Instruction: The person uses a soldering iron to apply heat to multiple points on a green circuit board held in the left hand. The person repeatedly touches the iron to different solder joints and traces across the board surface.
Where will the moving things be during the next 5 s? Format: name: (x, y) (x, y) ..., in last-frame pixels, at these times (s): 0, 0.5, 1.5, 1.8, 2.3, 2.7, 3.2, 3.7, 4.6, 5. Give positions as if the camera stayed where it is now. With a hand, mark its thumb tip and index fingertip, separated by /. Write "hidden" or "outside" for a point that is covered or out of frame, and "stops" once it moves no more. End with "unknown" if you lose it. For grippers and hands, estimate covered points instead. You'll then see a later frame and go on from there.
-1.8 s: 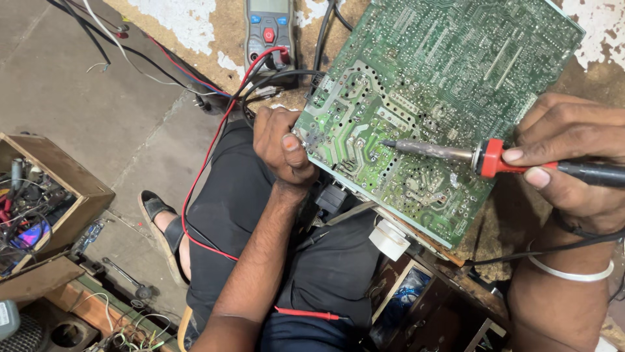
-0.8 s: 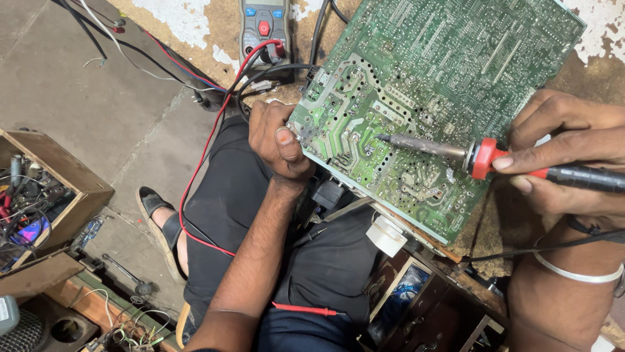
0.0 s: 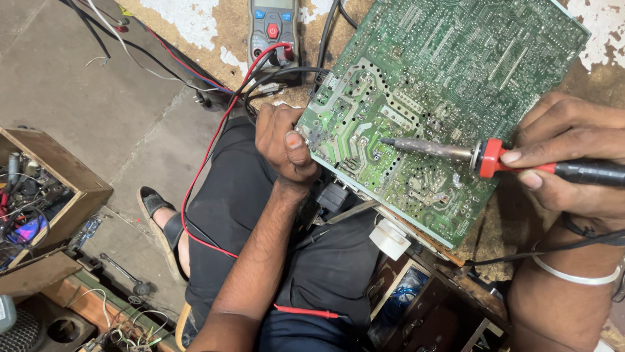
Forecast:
red and black soldering iron: (490, 158) (460, 150) (466, 136) (466, 133) (479, 145) (511, 176) (532, 210) (524, 227) (523, 233) (517, 231)
green circuit board: (438, 104) (404, 92) (405, 80) (401, 84) (424, 89) (462, 118) (483, 155) (471, 182) (468, 194) (461, 192)
left hand: (294, 132)/(305, 119) (257, 121)/(276, 108) (254, 109)/(274, 98) (252, 118)/(271, 106) (281, 121)/(295, 108) (324, 148)/(331, 131) (350, 178)/(352, 157) (339, 208)/(343, 181) (337, 219)/(342, 191) (328, 216)/(333, 189)
right hand: (518, 171)/(513, 153) (489, 163)/(482, 145) (499, 151)/(490, 131) (499, 151)/(493, 132) (508, 158)/(507, 141) (545, 194)/(540, 178) (564, 230)/(555, 211) (560, 240)/(552, 224) (556, 246)/(550, 233) (552, 245)/(545, 232)

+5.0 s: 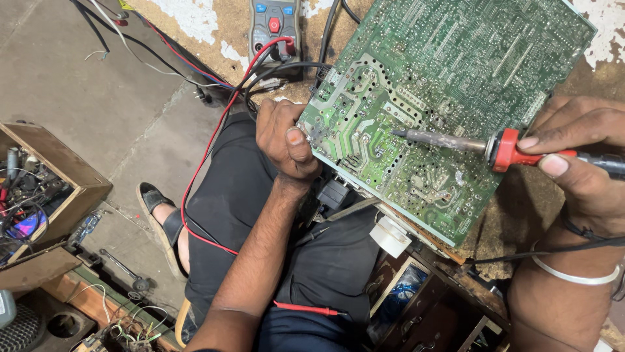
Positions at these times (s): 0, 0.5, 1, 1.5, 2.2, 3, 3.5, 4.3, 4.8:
red and black soldering iron: (506, 151) (511, 154) (510, 174) (526, 157) (549, 134) (552, 134) (546, 127) (527, 125) (527, 126)
green circuit board: (443, 101) (448, 100) (455, 111) (470, 107) (492, 88) (499, 89) (484, 77) (465, 67) (467, 76)
left hand: (296, 128)/(307, 115) (302, 128)/(312, 115) (310, 137)/(319, 122) (327, 135)/(332, 119) (348, 115)/(350, 104) (358, 115)/(358, 103) (342, 106)/(346, 97) (317, 97)/(326, 89) (320, 105)/(328, 94)
right hand: (544, 158)/(536, 148) (550, 167)/(540, 152) (543, 194)/(534, 175) (566, 173)/(557, 155) (599, 148)/(580, 136) (597, 146)/(581, 134) (596, 141)/(576, 129) (572, 142)/(557, 125) (572, 134)/(565, 128)

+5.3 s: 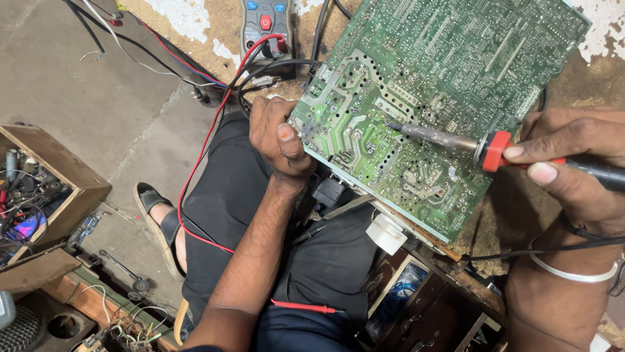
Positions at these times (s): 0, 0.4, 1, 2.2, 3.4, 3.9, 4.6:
red and black soldering iron: (495, 152) (534, 134) (501, 123) (505, 140) (513, 124) (511, 117) (515, 109)
green circuit board: (436, 96) (448, 88) (443, 76) (448, 89) (454, 71) (453, 65) (452, 54)
left hand: (288, 126)/(300, 111) (299, 118)/(311, 104) (298, 106)/(312, 95) (302, 120)/(313, 107) (307, 102)/(316, 93) (306, 96)/(315, 88) (301, 87)/(314, 83)
right hand: (537, 165)/(523, 152) (578, 149)/(557, 140) (541, 128)/(530, 115) (545, 150)/(529, 138) (554, 137)/(537, 120) (551, 129)/(535, 110) (559, 120)/(541, 109)

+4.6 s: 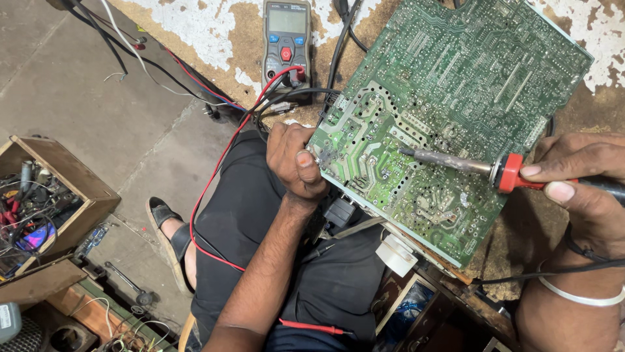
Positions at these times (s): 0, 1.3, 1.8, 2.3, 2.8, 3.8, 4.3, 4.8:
red and black soldering iron: (510, 173) (506, 174) (502, 176) (505, 168) (500, 162) (463, 143) (470, 149) (470, 145)
green circuit board: (447, 124) (449, 123) (448, 121) (453, 120) (445, 122) (411, 109) (414, 114) (413, 106)
left hand: (303, 151)/(317, 139) (306, 148)/(316, 134) (303, 146)/(317, 133) (311, 143)/(320, 129) (308, 140)/(319, 129) (289, 132)/(301, 108) (289, 136)/(301, 123) (285, 135)/(298, 118)
right hand: (552, 189)/(535, 175) (550, 186)/(535, 173) (539, 184)/(524, 173) (545, 171)/(531, 163) (539, 171)/(522, 157) (492, 150)/(475, 140) (503, 152)/(485, 148) (512, 146)/(484, 141)

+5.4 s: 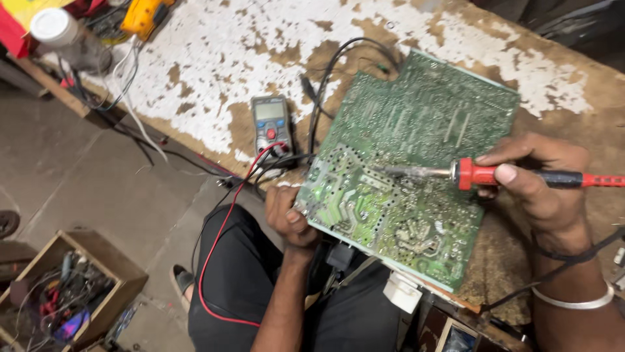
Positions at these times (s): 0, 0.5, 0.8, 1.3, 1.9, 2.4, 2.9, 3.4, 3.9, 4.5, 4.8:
red and black soldering iron: (465, 174) (433, 185) (433, 191) (439, 194) (438, 192) (440, 199) (443, 188) (440, 190) (478, 164) (474, 164) (469, 167)
right hand: (498, 169)/(486, 167) (461, 193)/(455, 175) (459, 201)/(453, 185) (466, 208)/(457, 192) (464, 205)/(455, 189) (469, 206)/(458, 194) (469, 194)/(465, 183) (469, 197)/(465, 182) (517, 160)/(510, 161) (510, 156)/(506, 158) (506, 159)/(501, 158)

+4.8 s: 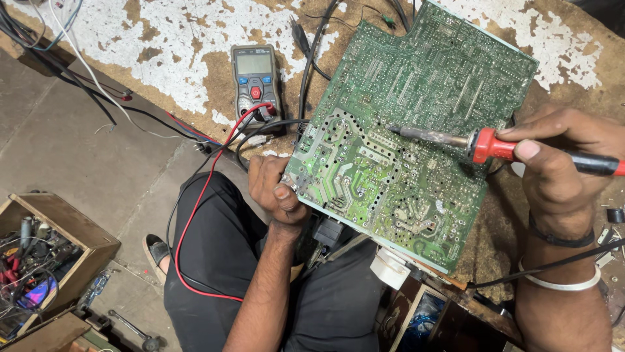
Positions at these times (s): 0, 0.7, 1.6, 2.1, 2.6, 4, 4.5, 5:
red and black soldering iron: (482, 146) (468, 146) (464, 149) (459, 157) (457, 157) (465, 150) stops
right hand: (527, 140)/(519, 138) (497, 145)/(496, 136) (488, 159)/(486, 146) (481, 172)/(482, 153) (477, 175)/(479, 157) (485, 164)/(486, 148) stops

